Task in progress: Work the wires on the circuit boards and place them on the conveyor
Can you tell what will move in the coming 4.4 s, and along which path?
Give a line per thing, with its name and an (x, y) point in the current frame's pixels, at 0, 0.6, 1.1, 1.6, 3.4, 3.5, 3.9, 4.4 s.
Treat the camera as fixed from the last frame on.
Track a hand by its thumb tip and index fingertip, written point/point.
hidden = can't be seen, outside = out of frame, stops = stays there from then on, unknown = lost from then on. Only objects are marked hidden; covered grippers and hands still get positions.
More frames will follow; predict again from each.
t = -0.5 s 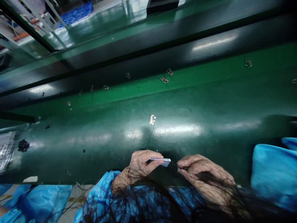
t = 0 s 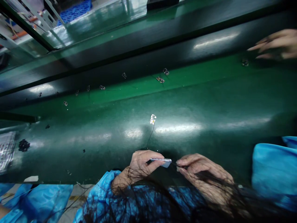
black tweezers: (200, 175) (201, 160) (188, 144) (191, 143) (178, 149) stops
white sheet of dot stickers: (162, 162) (154, 165) (136, 140) (125, 124) (129, 149) stops
small circuit board with wire: (153, 119) (153, 119) (153, 119) (153, 128) (158, 141) stops
left hand: (165, 161)/(166, 161) (156, 161)/(154, 157) (144, 130)/(145, 130) (150, 130)/(148, 125) (151, 150)/(157, 148) (151, 150)/(157, 148) (151, 149)/(157, 147) (151, 149)/(157, 145)
right hand: (183, 170)/(189, 176) (181, 158)/(189, 160) (172, 142)/(179, 144) (176, 140)/(182, 142) (163, 146)/(167, 147) unknown

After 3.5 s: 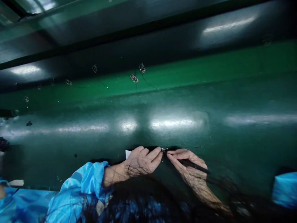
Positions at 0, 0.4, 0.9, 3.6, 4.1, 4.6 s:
white sheet of dot stickers: (128, 154) (128, 154) (128, 154) hidden (108, 118) (145, 158)
small circuit board with wire: hidden hidden hidden hidden (114, 100) (160, 149)
left hand: (154, 158)/(160, 155) (154, 158)/(161, 154) (154, 157)/(160, 152) (100, 90)/(94, 90) (106, 99)/(106, 99) (153, 149)/(152, 142)

